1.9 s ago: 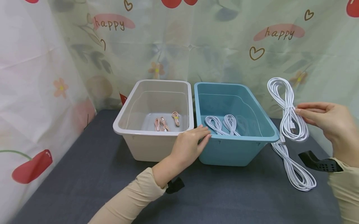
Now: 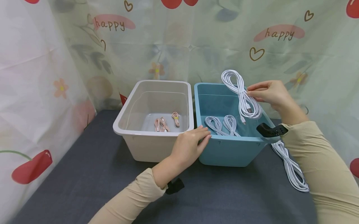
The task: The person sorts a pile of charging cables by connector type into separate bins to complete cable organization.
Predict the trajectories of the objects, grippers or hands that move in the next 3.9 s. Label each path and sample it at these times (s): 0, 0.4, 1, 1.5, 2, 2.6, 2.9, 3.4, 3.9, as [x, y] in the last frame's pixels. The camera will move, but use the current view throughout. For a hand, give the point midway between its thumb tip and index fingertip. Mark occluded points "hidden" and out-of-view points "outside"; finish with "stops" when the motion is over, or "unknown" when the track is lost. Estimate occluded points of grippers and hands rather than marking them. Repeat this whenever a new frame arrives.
coiled white charging cable: [242, 95] [231, 96] [220, 99] [215, 101] [213, 103] [210, 123] stops
right hand: [243, 92] [233, 93] [222, 96] [217, 97] [216, 99] [214, 100] [214, 100] [223, 97] [240, 100]

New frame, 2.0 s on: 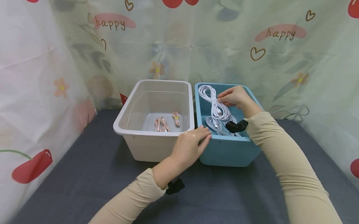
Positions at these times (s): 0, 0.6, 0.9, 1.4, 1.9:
coiled white charging cable: [214, 103] [211, 123] stops
right hand: [217, 99] [215, 100] [215, 100] [224, 97] [240, 100]

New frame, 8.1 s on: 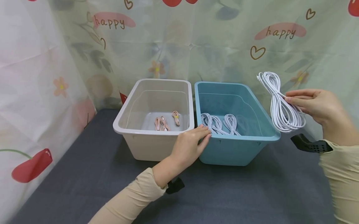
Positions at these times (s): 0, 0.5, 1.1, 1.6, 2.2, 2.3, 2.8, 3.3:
coiled white charging cable: [279, 101] [262, 98] [246, 98] [239, 97] [233, 101] [233, 102] [231, 105] [223, 124]
right hand: [278, 97] [263, 93] [245, 92] [238, 92] [233, 97] stops

